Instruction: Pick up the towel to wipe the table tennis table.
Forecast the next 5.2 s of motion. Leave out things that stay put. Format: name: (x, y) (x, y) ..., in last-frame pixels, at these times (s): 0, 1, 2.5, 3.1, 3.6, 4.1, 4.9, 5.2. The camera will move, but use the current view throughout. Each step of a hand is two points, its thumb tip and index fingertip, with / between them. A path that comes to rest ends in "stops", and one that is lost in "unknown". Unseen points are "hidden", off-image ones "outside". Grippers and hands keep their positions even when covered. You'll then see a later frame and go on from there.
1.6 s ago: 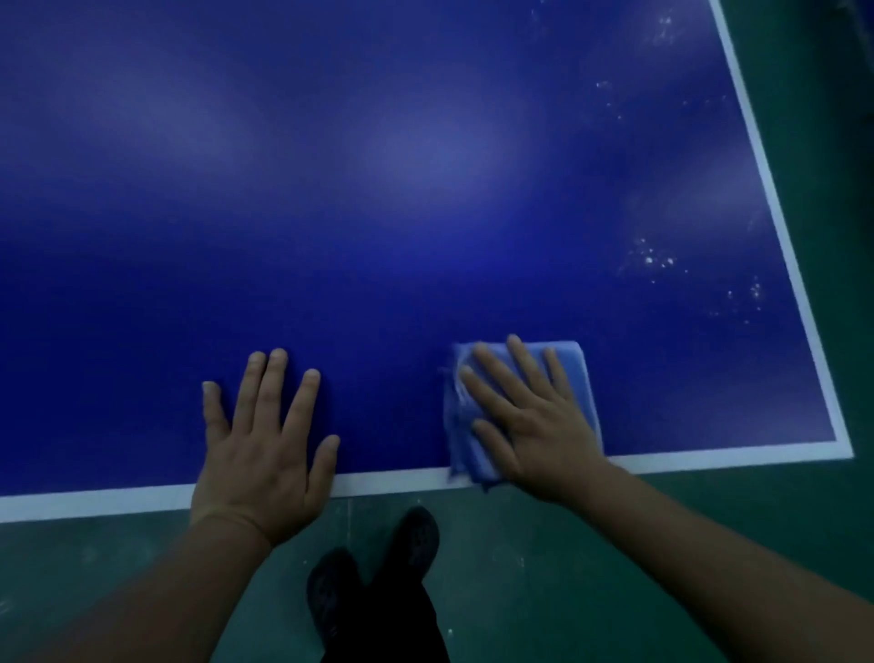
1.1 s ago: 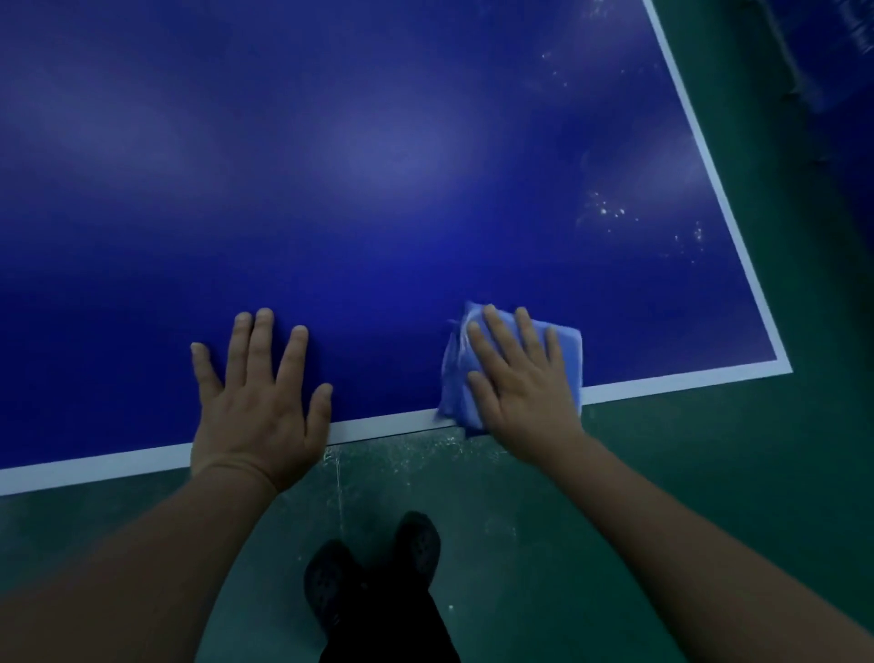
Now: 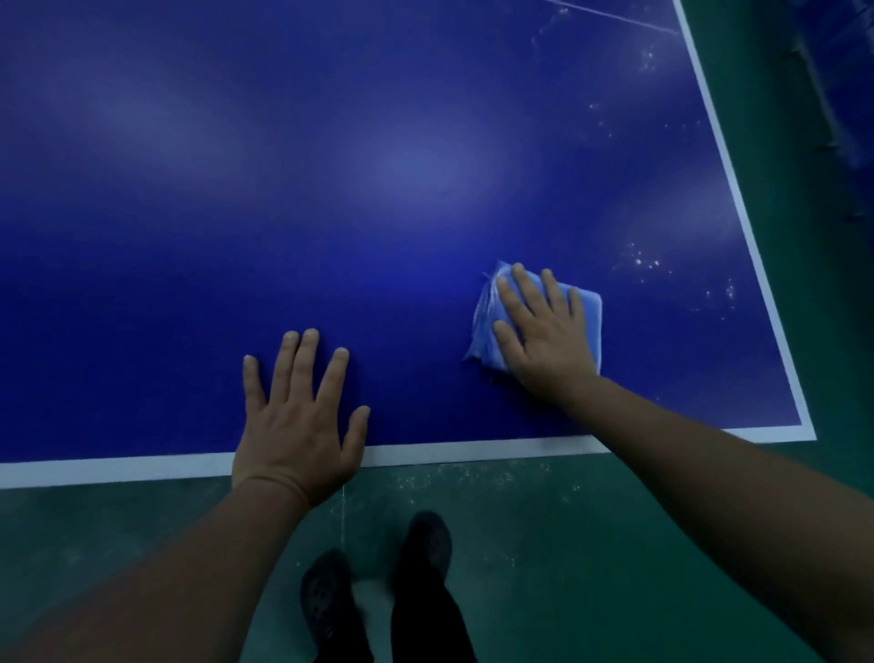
folded blue towel: (538, 324) (495, 56) (523, 30) (574, 129) (535, 150) (574, 154) (611, 73) (555, 156)
left hand: (360, 408)/(332, 354) (415, 109)/(389, 82) (410, 123)/(394, 106) (411, 122)/(394, 106) (410, 122)/(393, 106) (410, 120)/(393, 105) (411, 117)/(391, 101) (409, 118)/(376, 90)
right hand: (499, 324)/(502, 281) (465, 48)/(459, 30) (497, 25)/(497, 7) (557, 152)/(532, 131) (524, 176)/(494, 150) (549, 173)/(529, 145) (585, 54)/(596, 38) (534, 175)/(511, 145)

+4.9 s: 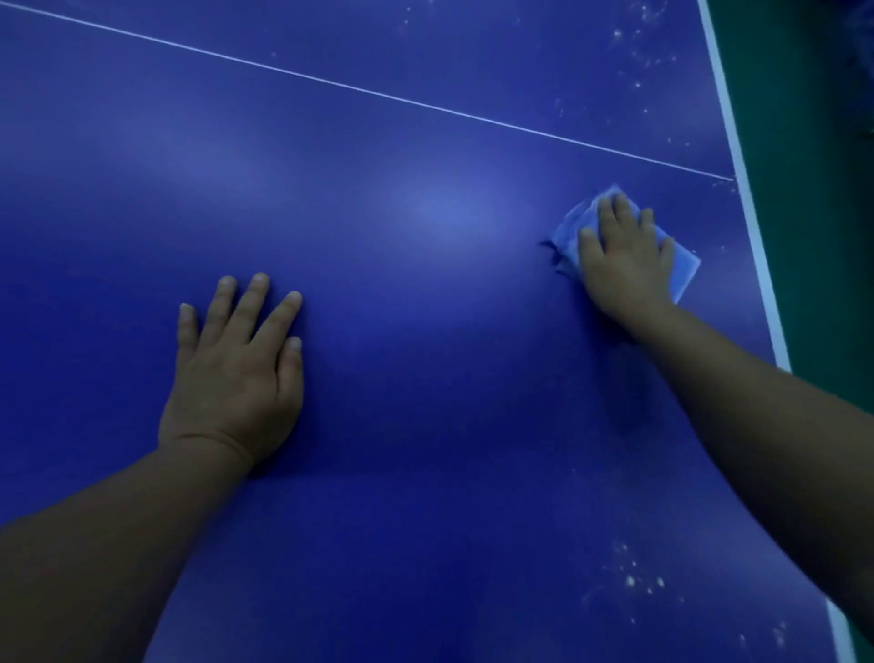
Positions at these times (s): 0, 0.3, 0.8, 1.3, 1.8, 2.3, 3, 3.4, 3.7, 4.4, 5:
folded blue towel: (624, 250) (519, 390) (614, 509) outside outside outside outside outside outside outside outside
left hand: (293, 340)/(285, 295) (286, 345)/(261, 283) outside/(298, 614) outside/(311, 656) outside/(312, 660) outside/(310, 656) outside/(309, 654) outside/(310, 653) outside outside outside
right hand: (587, 226)/(608, 196) (481, 421)/(459, 358) (562, 522)/(548, 445) outside outside outside outside outside outside outside outside

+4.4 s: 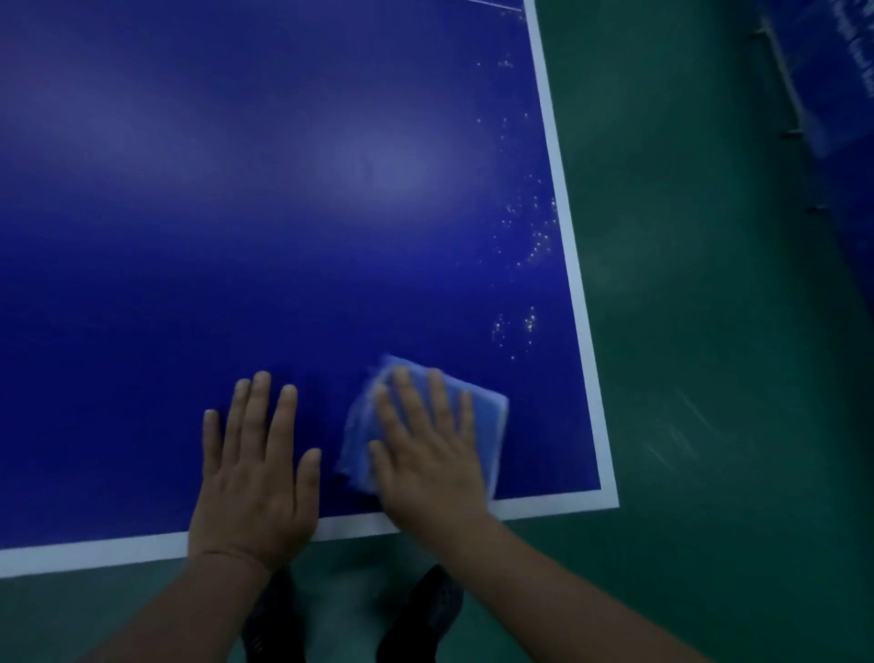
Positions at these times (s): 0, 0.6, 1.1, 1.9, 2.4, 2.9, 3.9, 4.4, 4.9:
folded blue towel: (426, 429) (496, 430) (571, 444) (560, 448) (537, 361) (479, 202) (537, 181) (516, 185) (504, 165)
left hand: (310, 442)/(282, 388) (312, 443)/(289, 398) (310, 444)/(289, 397) (313, 447)/(294, 394) (313, 446)/(287, 401) (456, 331)/(400, 320) (453, 330)/(404, 321) (456, 328)/(406, 312) (451, 328)/(402, 324)
right hand: (376, 444)/(383, 385) (454, 445)/(450, 391) (534, 454)/(534, 402) (523, 446)/(535, 394) (499, 370)/(499, 322) (456, 210)/(430, 178) (519, 201)/(486, 171) (499, 202)/(463, 175) (491, 185)/(451, 165)

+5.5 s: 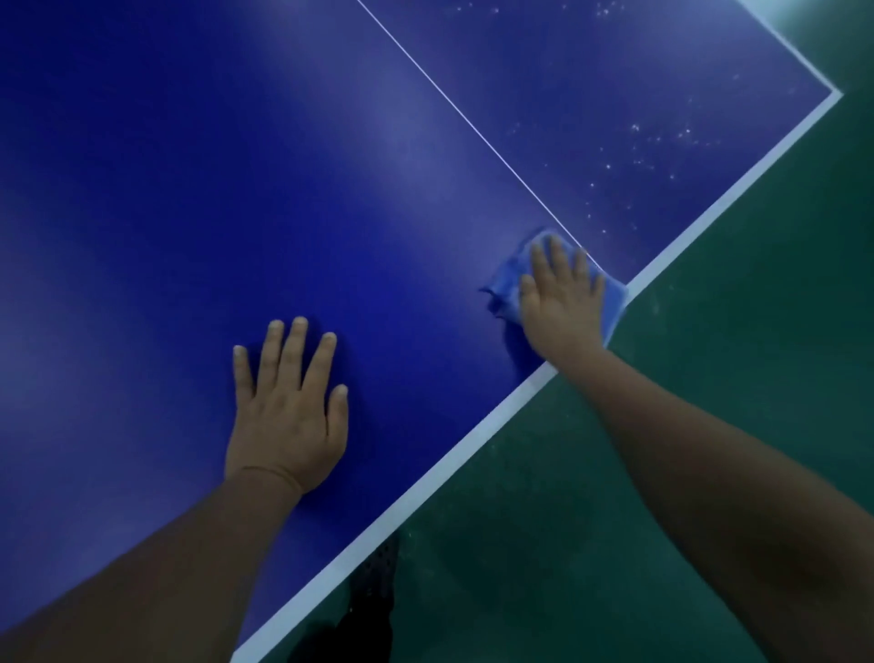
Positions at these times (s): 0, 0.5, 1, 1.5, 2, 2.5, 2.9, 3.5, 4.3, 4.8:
folded blue towel: (557, 290) (581, 273) (572, 275) (541, 332) (577, 292) (583, 259) (570, 212) (659, 179) (654, 187) (573, 210)
left hand: (337, 385)/(319, 336) (337, 383)/(323, 339) (336, 382)/(318, 335) (337, 380)/(321, 339) (335, 382)/(319, 341) (337, 383)/(311, 340) (514, 323)/(459, 302) (532, 321)/(484, 298) stops
right hand: (528, 276)/(541, 242) (552, 252)/(566, 224) (544, 260)/(556, 229) (508, 337)/(502, 297) (545, 292)/(551, 254) (555, 260)/(548, 226) (547, 217)/(524, 191) (636, 183)/(619, 158) (630, 181)/(621, 152) (552, 222)/(525, 191)

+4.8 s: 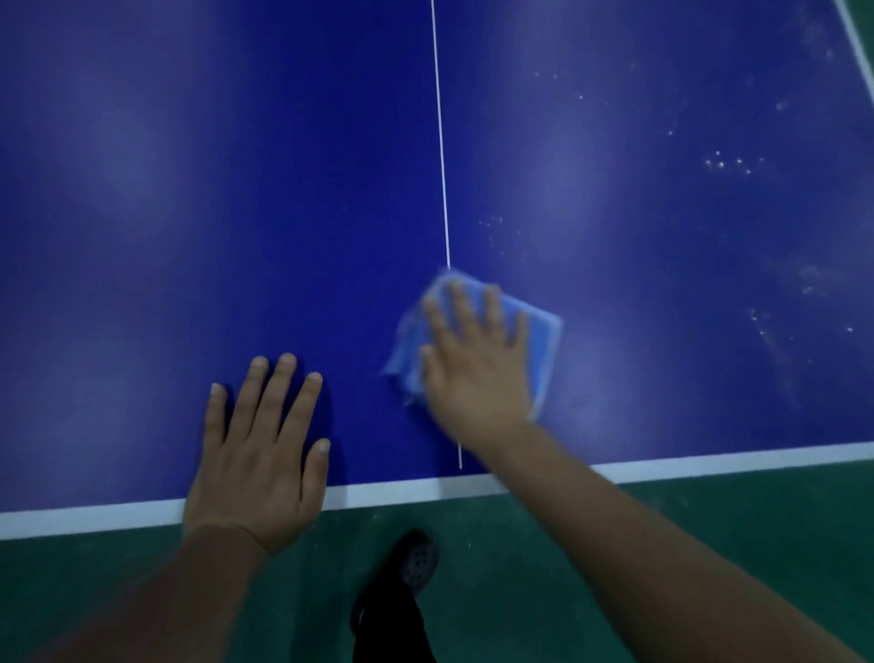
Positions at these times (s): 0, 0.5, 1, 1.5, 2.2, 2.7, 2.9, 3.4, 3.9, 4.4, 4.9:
folded blue towel: (475, 347) (652, 236) (675, 253) (689, 324) (520, 295) (496, 89) (450, 153) (439, 96) (494, 117) (512, 108) (424, 79)
left hand: (317, 437)/(301, 376) (317, 432)/(300, 377) (312, 438)/(297, 376) (318, 434)/(299, 374) (353, 289)/(343, 248) (365, 185)/(346, 146) (364, 194)/(348, 161) (362, 194)/(347, 163) (360, 193)/(348, 163) (379, 129)/(346, 110) (373, 136)/(344, 121)
right hand: (434, 344)/(439, 292) (631, 206)/(657, 190) (651, 225)/(672, 201) (658, 296)/(678, 269) (476, 294)/(483, 257) (460, 79)/(464, 52) (414, 155)/(410, 122) (402, 96)/(395, 70) (460, 120)/(455, 89) (480, 108)/(470, 84) (385, 78)/(377, 49)

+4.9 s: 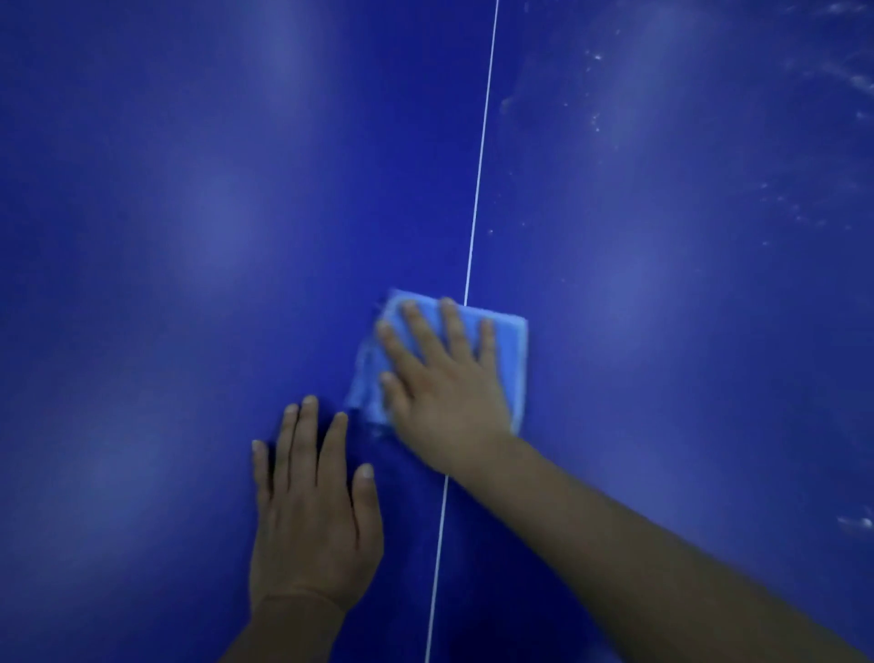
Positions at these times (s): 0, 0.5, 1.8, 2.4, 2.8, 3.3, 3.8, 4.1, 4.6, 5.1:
folded blue towel: (441, 366) (730, 251) (766, 528) outside outside outside outside outside outside outside
left hand: (355, 463)/(332, 417) (363, 463)/(335, 415) (365, 460)/(334, 412) outside outside outside outside outside outside outside
right hand: (390, 372)/(391, 323) (701, 221)/(727, 207) (715, 527)/(692, 464) outside outside outside outside outside outside outside

